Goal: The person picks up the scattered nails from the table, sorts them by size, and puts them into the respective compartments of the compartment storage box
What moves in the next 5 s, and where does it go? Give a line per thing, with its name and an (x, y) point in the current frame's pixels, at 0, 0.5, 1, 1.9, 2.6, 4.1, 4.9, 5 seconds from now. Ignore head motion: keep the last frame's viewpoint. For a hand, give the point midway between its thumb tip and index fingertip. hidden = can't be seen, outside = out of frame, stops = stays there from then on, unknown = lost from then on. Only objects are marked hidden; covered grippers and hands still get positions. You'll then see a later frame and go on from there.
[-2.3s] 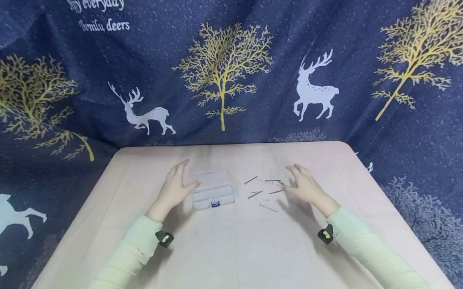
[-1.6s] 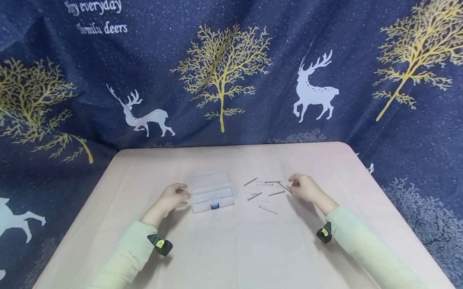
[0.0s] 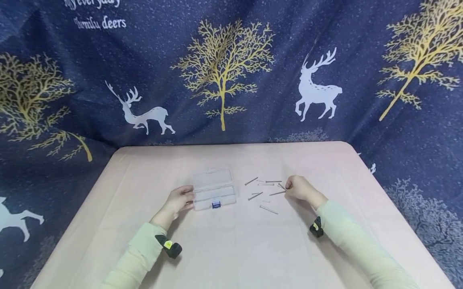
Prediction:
long metal nail: (283, 187) (280, 186) (285, 184) (290, 184) (280, 183) (229, 183) (223, 185) (224, 185)
right hand: (286, 192) (285, 194) (289, 189) (295, 182) (287, 180) (235, 182) (229, 184) (231, 183)

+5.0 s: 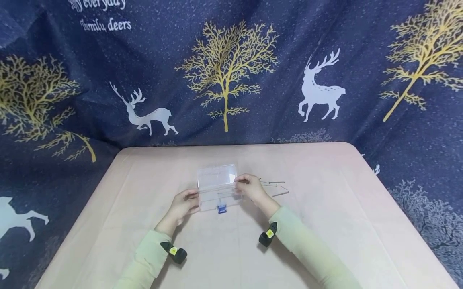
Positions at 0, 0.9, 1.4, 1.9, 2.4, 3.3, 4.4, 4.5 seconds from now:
long metal nail: (281, 194) (281, 194) (281, 194) (281, 194) (278, 195) (273, 195) (268, 185) (266, 185)
right hand: (234, 184) (261, 185) (273, 192) (282, 192) (281, 194) (278, 196) (274, 189) (271, 188)

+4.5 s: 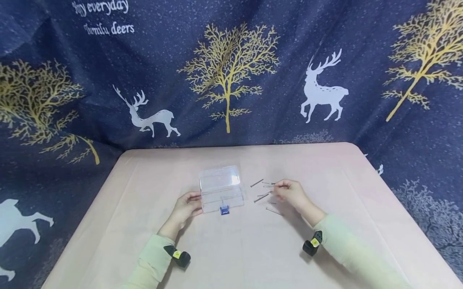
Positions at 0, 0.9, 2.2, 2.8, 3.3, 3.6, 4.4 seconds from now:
long metal nail: (268, 185) (243, 184) (227, 192) stops
right hand: (274, 189) (249, 181) (232, 187) (248, 185) (263, 189) (271, 197) (277, 217)

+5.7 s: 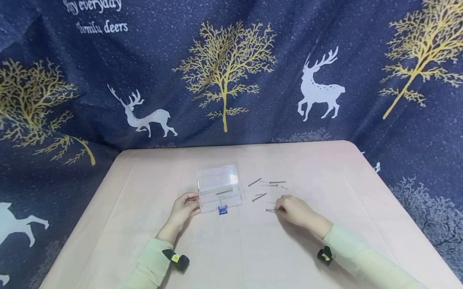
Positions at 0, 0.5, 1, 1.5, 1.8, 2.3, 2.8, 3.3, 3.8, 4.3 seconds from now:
long metal nail: (272, 210) (275, 209) (266, 211) (254, 204) (246, 197) (239, 192) (231, 189) (229, 188) hidden hidden
right hand: (277, 212) (278, 211) (271, 213) (259, 206) (251, 199) (243, 193) (236, 189) (232, 188) (237, 186) (245, 188)

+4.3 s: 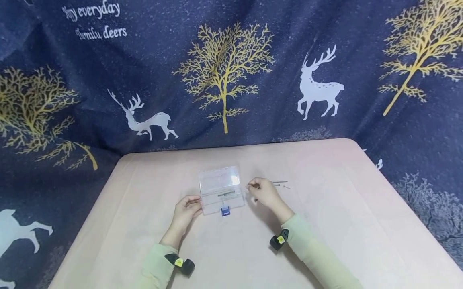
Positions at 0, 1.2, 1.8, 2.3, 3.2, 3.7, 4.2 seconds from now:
right hand: (247, 188) (261, 200) (263, 201) (263, 201) (262, 202) (260, 197) (260, 193)

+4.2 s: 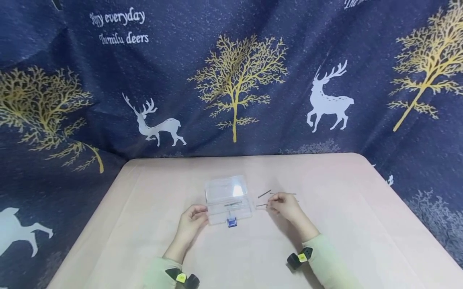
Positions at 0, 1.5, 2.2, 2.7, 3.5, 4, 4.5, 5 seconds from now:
long metal nail: (263, 205) (232, 198) hidden hidden hidden hidden hidden hidden
right hand: (269, 203) (238, 197) (251, 192) (272, 188) (294, 196) stops

